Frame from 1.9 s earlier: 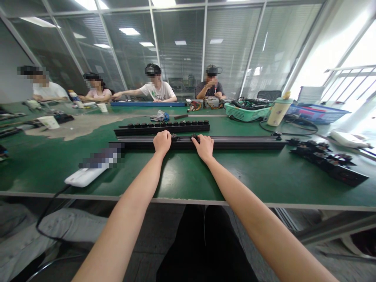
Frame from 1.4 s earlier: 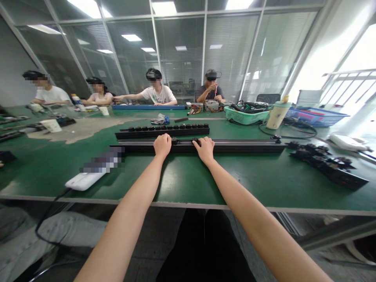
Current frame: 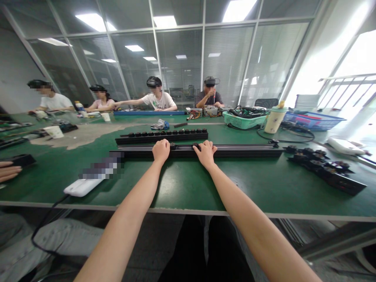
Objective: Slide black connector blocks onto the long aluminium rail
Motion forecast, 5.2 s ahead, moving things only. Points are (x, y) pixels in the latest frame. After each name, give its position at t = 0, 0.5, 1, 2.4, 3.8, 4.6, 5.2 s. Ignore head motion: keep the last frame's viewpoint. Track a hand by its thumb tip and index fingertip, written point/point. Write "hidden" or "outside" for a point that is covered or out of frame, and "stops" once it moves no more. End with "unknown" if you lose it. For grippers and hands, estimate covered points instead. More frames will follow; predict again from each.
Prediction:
right hand: (195, 146)/(197, 149) (196, 146)/(198, 149) (196, 146)/(199, 148) (198, 146)/(200, 148) (198, 146)/(202, 147) stops

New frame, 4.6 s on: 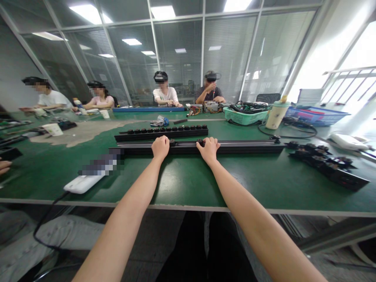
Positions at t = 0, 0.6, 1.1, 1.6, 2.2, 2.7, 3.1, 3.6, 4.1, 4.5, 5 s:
black connector block: (201, 143) (202, 143) (203, 143) (203, 143) (205, 142) (208, 141) (209, 142) stops
right hand: (199, 142)/(202, 143) (200, 142)/(204, 143) (201, 143)/(205, 143) (202, 142)/(205, 142) (203, 142)/(207, 142) (204, 142)/(208, 143) (206, 141)/(210, 143) (207, 142)/(215, 141) (208, 142)/(214, 142) stops

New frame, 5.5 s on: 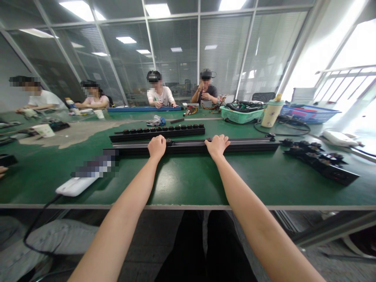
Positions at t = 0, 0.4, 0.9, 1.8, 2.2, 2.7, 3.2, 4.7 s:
black connector block: (210, 140) (210, 140) (210, 140) (213, 140) (214, 140) (214, 140) (218, 140) (220, 140)
right hand: (207, 140)/(213, 141) (208, 140)/(213, 141) (208, 140)/(214, 141) (210, 140)/(215, 140) (212, 140)/(217, 140) (212, 140)/(217, 140) (215, 140)/(219, 140) (218, 140)/(222, 140)

